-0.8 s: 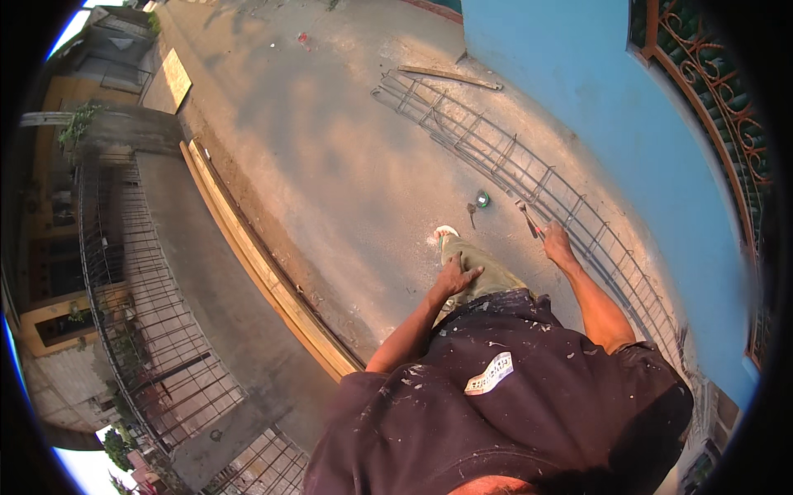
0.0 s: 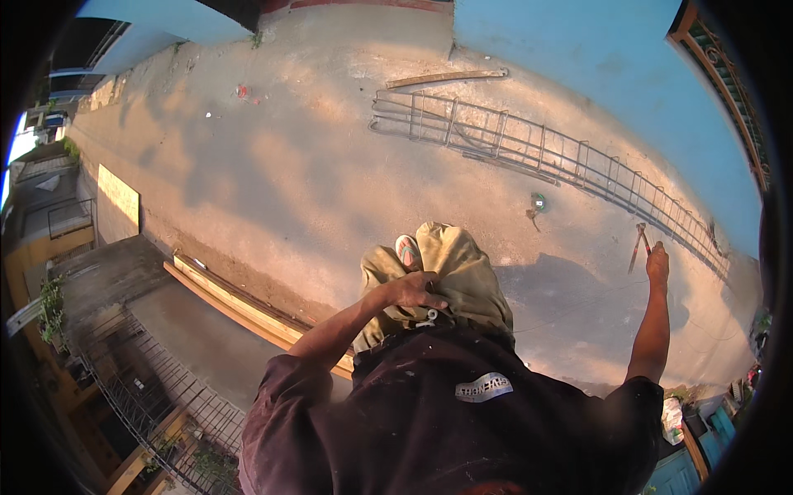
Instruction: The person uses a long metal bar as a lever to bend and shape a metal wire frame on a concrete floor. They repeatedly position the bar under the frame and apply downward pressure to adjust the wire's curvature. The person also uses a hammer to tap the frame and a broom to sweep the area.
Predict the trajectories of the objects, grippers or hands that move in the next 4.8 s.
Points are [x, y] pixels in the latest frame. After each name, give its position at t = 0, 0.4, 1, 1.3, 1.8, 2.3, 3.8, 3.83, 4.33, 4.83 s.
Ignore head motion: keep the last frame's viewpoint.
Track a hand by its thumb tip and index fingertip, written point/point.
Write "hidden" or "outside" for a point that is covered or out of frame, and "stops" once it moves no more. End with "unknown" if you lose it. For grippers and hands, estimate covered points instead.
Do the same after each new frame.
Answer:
long-handled metal pincers: [641, 243] [571, 222] [493, 200] stops
long rebar cage frame: [543, 150] [543, 150] [543, 150] [543, 150] [475, 124] [471, 124] [480, 131] stops
left hand: [446, 301]/[437, 284] [410, 159]/[406, 159] [413, 156]/[407, 151] [419, 145]/[410, 134] [413, 139]/[411, 141] [388, 109]/[385, 109] [388, 131]/[383, 131] [388, 133]/[383, 131] [397, 142]/[386, 129] [394, 135]/[386, 127]
right hand: [653, 250]/[653, 249] [585, 237]/[587, 238] [528, 262]/[531, 263] [550, 231]/[554, 232] [476, 142]/[482, 141] [475, 154]/[480, 151] [474, 155]/[480, 154] [474, 155]/[480, 154] [476, 136]/[483, 134] [476, 151]/[483, 150]

